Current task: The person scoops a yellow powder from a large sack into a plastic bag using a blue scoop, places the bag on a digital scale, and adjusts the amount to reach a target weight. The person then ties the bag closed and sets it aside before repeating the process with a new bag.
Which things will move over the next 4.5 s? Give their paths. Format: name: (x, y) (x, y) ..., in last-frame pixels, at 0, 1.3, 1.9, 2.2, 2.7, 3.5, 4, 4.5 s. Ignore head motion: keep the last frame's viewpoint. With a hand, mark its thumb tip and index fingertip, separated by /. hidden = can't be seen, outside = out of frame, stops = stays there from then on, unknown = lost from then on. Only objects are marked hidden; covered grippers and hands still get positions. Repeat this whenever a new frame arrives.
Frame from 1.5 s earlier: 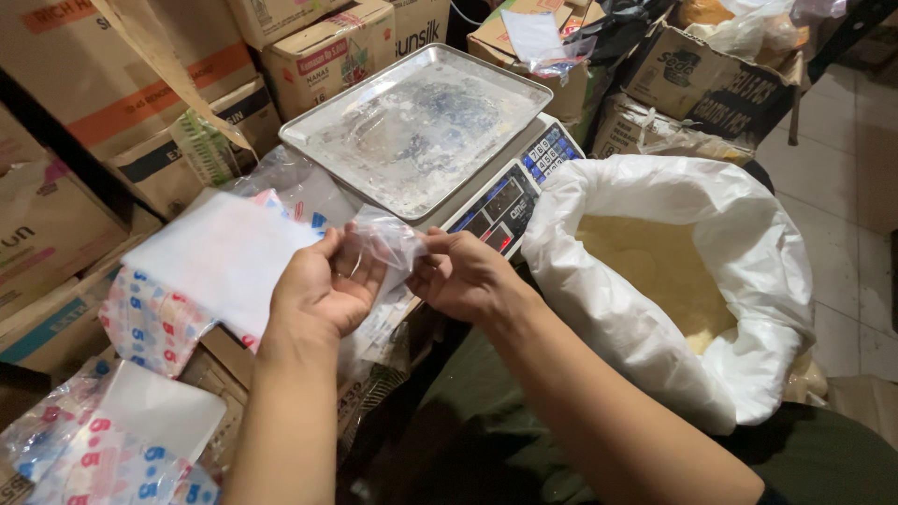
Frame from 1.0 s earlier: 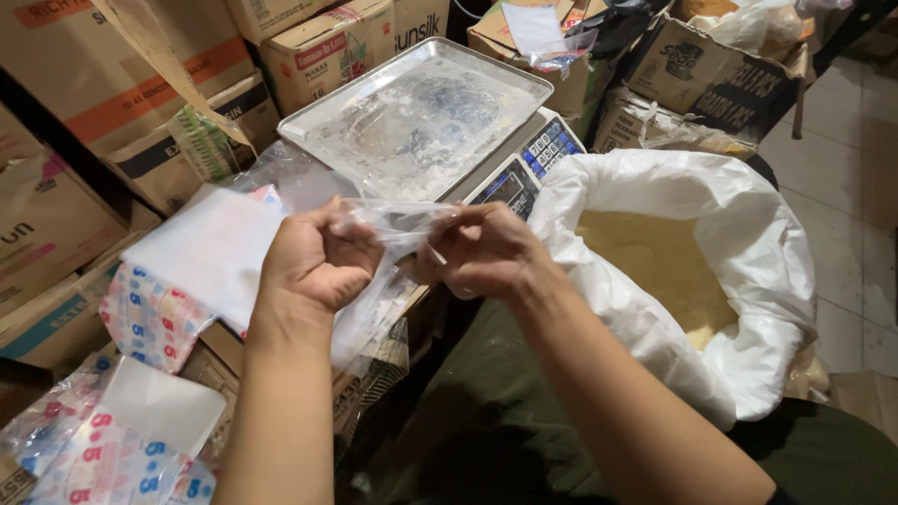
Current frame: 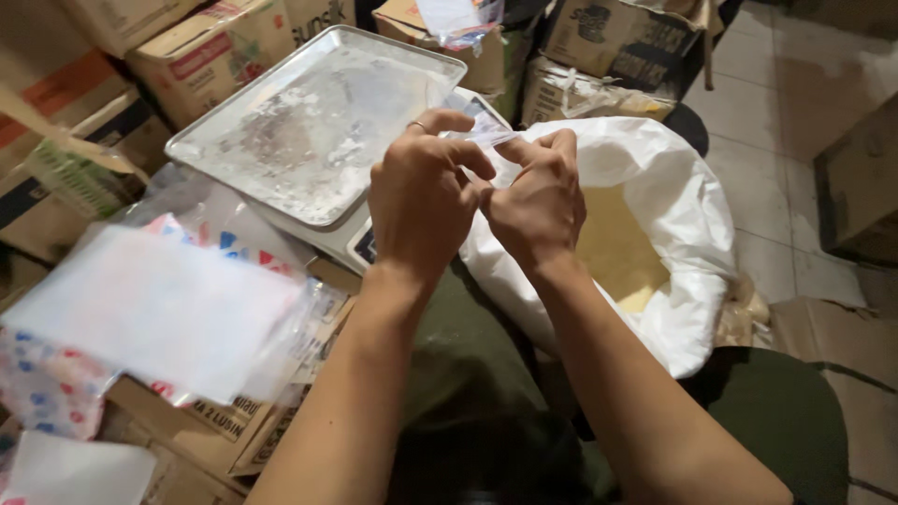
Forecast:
small clear plastic bag: (480, 144) (525, 173) (514, 153) (514, 145) (519, 141) (507, 136) (509, 134) (517, 135)
left hand: (475, 183)/(488, 172) (494, 179)/(512, 149) (483, 160)/(501, 134) (481, 152)/(496, 124) (488, 150)/(504, 121) (477, 147)/(491, 116) (478, 144)/(493, 115) (486, 143)/(502, 118)
right hand: (473, 180)/(497, 146) (530, 253)/(510, 279) (547, 224)/(572, 217) (539, 214)/(566, 226) (552, 235)/(589, 200) (547, 247)/(565, 182) (554, 251)/(539, 213) (548, 274)/(539, 279)

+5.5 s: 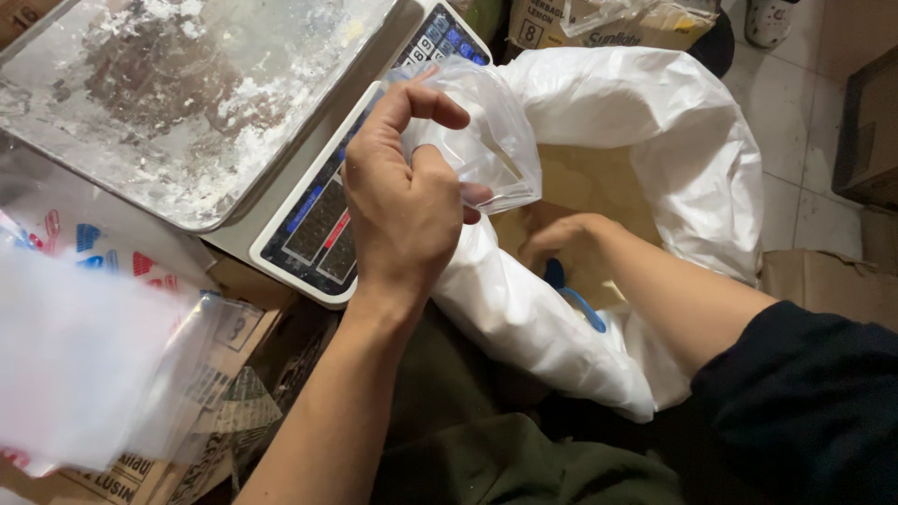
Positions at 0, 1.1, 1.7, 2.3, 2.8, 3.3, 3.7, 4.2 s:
small clear plastic bag: (481, 137) (477, 153) (428, 157) (446, 145) (478, 164) (507, 180) (513, 161) (539, 189)
translucent plastic scooping cup: hidden (537, 219) hidden hidden (542, 210) (561, 198) (631, 144) (696, 126)
left hand: (425, 158)/(460, 124) (404, 168)/(447, 139) (358, 175)/(397, 145) (384, 164)/(411, 151) (410, 180)/(442, 156) (456, 184)/(496, 146) (489, 154)/(503, 140) (583, 122)/(585, 137)
right hand: (524, 261)/(515, 247) (583, 226)/(564, 199) (513, 228)/(549, 178) (540, 249)/(530, 239) (588, 222)/(577, 216) (609, 214)/(587, 174) (713, 162)/(680, 113) (757, 79)/(772, 52)

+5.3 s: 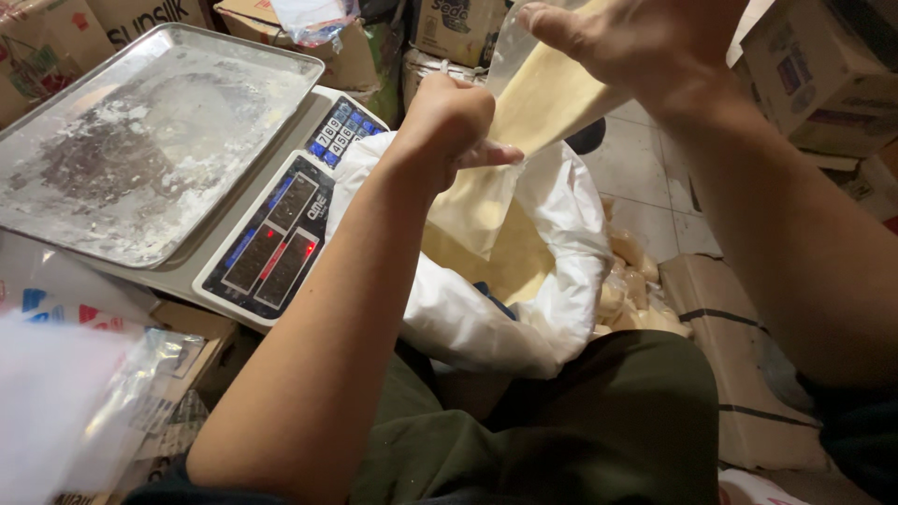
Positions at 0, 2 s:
translucent plastic scooping cup: (554, 81) (556, 61)
left hand: (479, 101)/(486, 98) (445, 135)/(467, 98)

